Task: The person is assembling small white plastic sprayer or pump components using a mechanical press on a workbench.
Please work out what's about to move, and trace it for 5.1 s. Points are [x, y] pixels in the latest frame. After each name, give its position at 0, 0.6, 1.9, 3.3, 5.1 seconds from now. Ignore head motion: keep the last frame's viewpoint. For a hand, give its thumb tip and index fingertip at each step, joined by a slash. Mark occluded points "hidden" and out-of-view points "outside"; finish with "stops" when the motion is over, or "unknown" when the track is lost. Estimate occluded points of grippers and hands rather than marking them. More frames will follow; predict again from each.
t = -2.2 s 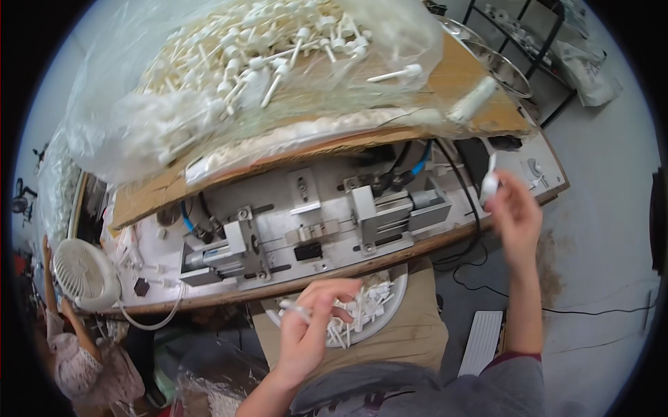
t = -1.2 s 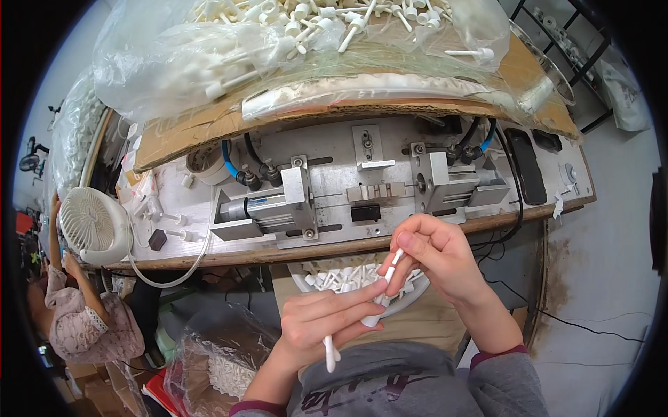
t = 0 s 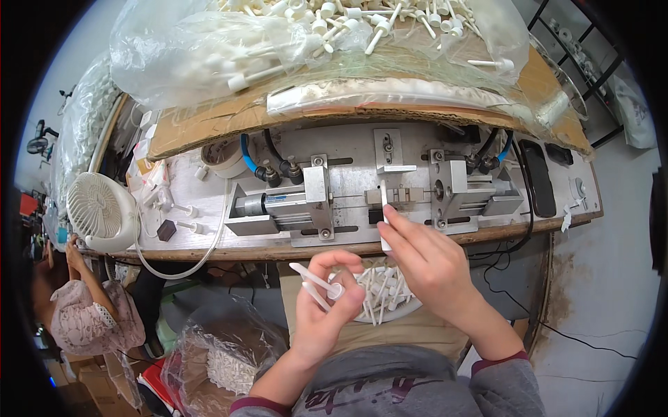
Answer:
white plastic capped stem: [318, 281] [316, 262] [384, 201] hidden hidden
white plastic capped stem: [317, 297] [328, 287] [344, 247] [392, 214] hidden
left hand: [358, 288]/[353, 256] [263, 254]/[347, 233] [356, 287]/[344, 257] [398, 275]/[399, 252] [321, 103]/[317, 72]
right hand: [398, 254]/[388, 226] [392, 287]/[372, 252] [385, 247]/[385, 225] [269, 10]/outside [423, 70]/[405, 53]

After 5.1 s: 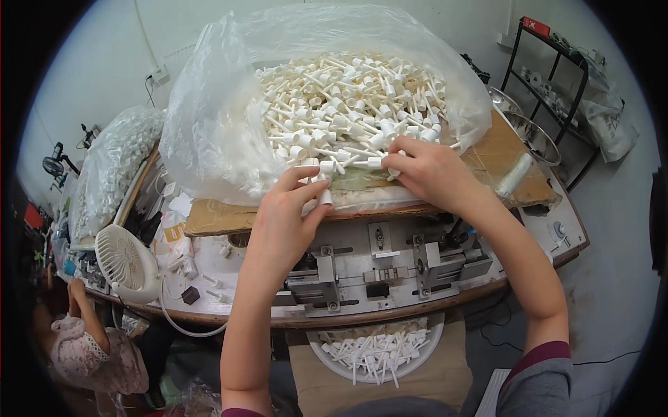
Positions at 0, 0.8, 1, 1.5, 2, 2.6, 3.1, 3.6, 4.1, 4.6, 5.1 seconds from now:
white plastic capped stem: [322, 188] [377, 266] [376, 269] [375, 269] hidden hidden hidden hidden hidden hidden hidden
white plastic capped stem: hidden [427, 143] [431, 144] [396, 292] [376, 302] [377, 272] [368, 304] hidden hidden hidden hidden
white plastic capped stem: hidden [449, 152] [456, 155] [425, 279] [440, 266] [417, 285] [377, 270] [376, 269] [383, 288] hidden hidden
white plastic capped stem: hidden hidden hidden hidden hidden hidden hidden [379, 193] [373, 246] [377, 271] [379, 288]
white plastic capped stem: hidden hidden hidden hidden hidden hidden hidden hidden hidden [392, 167] [409, 268]
left hand: [329, 208]/[325, 185] [380, 315]/[383, 297] [379, 314]/[380, 298] [383, 320]/[383, 282] [377, 328]/[376, 307] [384, 314]/[383, 296] [381, 173]/[359, 161] [389, 195]/[376, 183] [370, 281]/[370, 248] [381, 315]/[383, 299] [376, 257]/[377, 238]
right hand: [402, 173]/[388, 162] [458, 155]/[458, 140] [465, 155]/[465, 142] [440, 286]/[437, 263] [453, 286]/[453, 265] [425, 318]/[427, 291] [395, 316]/[387, 302] [392, 315]/[389, 305] [395, 275]/[396, 257] [391, 175]/[388, 161] [409, 296]/[412, 277]

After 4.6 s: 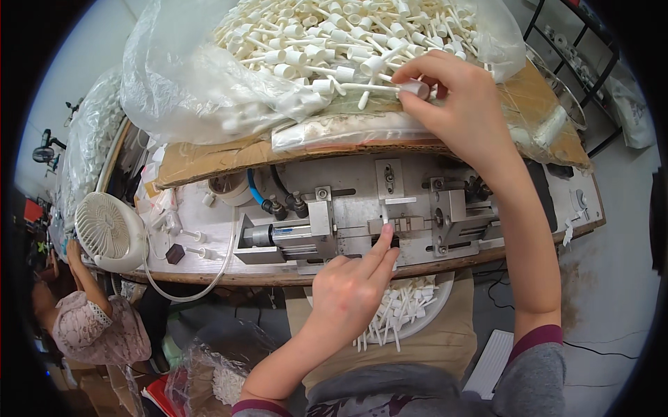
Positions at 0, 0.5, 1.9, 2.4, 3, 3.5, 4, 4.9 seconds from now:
white plastic capped stem: [385, 219] [388, 244] hidden hidden hidden hidden hidden hidden
white plastic capped stem: [409, 90] [428, 222] hidden hidden hidden hidden hidden hidden
white plastic capped stem: hidden hidden [386, 239] [383, 214] hidden hidden hidden hidden
white plastic capped stem: hidden hidden [434, 82] [474, 139] [385, 222] [391, 256] hidden hidden
white plastic capped stem: hidden hidden hidden hidden hidden [386, 196] [384, 219] hidden
left hand: [388, 274]/[391, 255] [386, 205]/[388, 180] [386, 274]/[391, 251] [388, 276]/[390, 256] [365, 91]/[372, 77] [378, 239]/[387, 203] [386, 276]/[388, 254] [412, 182]/[422, 144]
right hand: [408, 100]/[404, 82] [425, 257]/[431, 235] [443, 84]/[428, 71] [454, 153]/[463, 134] [403, 275]/[391, 255] [427, 229]/[430, 200] [426, 111]/[430, 101] [450, 127]/[443, 115]

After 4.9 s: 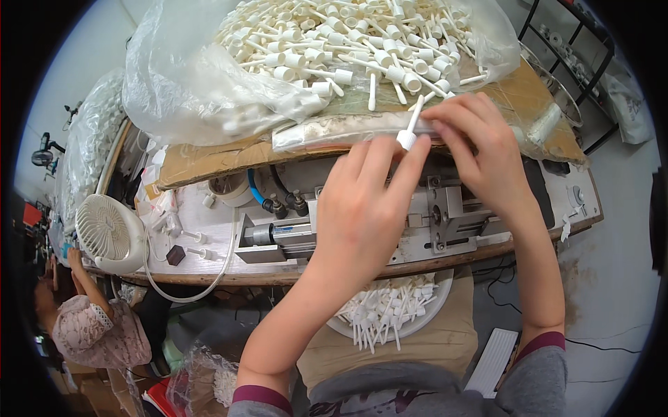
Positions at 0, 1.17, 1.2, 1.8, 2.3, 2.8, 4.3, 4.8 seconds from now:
white plastic capped stem: [411, 125] [383, 214] [383, 214] hidden hidden hidden hidden hidden
white plastic capped stem: hidden [440, 172] [440, 181] [382, 217] [390, 235] hidden hidden hidden
white plastic capped stem: hidden [366, 80] [366, 80] [380, 92] [379, 234] [383, 216] stops
bunch of white plastic capped stems: hidden hidden hidden hidden hidden [403, 94] [465, 121] [450, 214]
left hand: [410, 180]/[419, 142] [390, 280]/[392, 251] [393, 274]/[392, 241] [389, 106]/[376, 87] [375, 280]/[379, 255] [386, 269]/[389, 252] [385, 280]/[386, 262] [391, 276]/[391, 251]
right hand: [446, 126]/[439, 114] [436, 227]/[444, 187] [434, 233]/[444, 197] [392, 272]/[391, 256] [449, 104]/[434, 80] [412, 87]/[402, 82] [474, 87]/[461, 93] [447, 193]/[442, 189]

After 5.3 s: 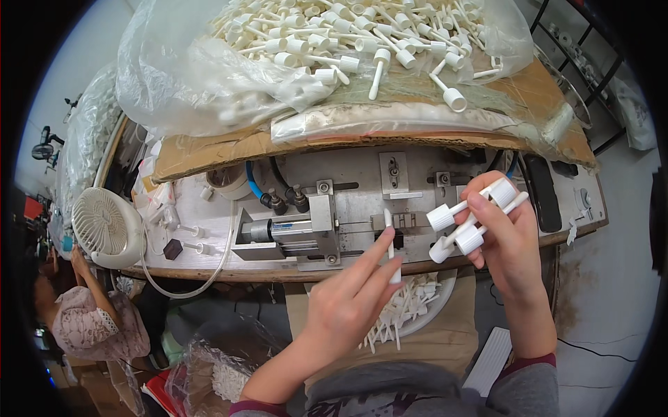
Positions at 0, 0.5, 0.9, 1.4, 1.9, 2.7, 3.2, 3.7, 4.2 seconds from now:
bunch of white plastic capped stems: [472, 219] [467, 247] [447, 277] [471, 264] [452, 282] [454, 276] [457, 285] [477, 262] [438, 267]
white plastic capped stem: [391, 245] [390, 211] hidden hidden hidden hidden hidden hidden hidden
white plastic capped stem: hidden hidden hidden [377, 228] [370, 225] [387, 214] [391, 241] hidden hidden
white plastic capped stem: hidden hidden hidden hidden hidden hidden [434, 311] [388, 215] [389, 239]
left hand: [396, 286]/[400, 262] [399, 278]/[400, 248] [413, 331]/[417, 298] [392, 273]/[389, 253] [383, 267]/[381, 247] [390, 268]/[392, 249] [419, 334]/[432, 299] [392, 272]/[392, 252] [432, 315]/[434, 276]
right hand: [472, 194]/[464, 194] [464, 225]/[462, 226] [451, 243]/[446, 242] [475, 235]/[475, 246] [458, 251]/[456, 260] [459, 246]/[458, 252] [462, 248]/[453, 256] [452, 263]/[460, 241] [435, 280]/[435, 257]

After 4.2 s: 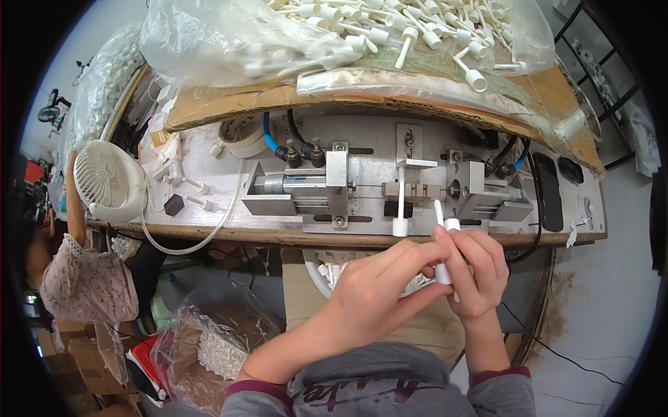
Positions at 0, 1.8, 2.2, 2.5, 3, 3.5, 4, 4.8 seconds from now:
white plastic capped stem: [471, 75] [451, 63] [468, 120] [482, 190] [416, 223] [401, 185] [414, 212] hidden
white plastic capped stem: [406, 45] [406, 45] [406, 45] [406, 45] [406, 45] [409, 38] [409, 108] [400, 184]
left hand: [437, 288]/[443, 247] [401, 245]/[405, 222] unknown
right hand: [442, 254]/[445, 228] [460, 96]/[444, 69] [457, 170]/[454, 128] [439, 238]/[462, 175] [410, 258]/[411, 227] [401, 243]/[400, 219] [441, 85]/[453, 61] [448, 65]/[448, 53]

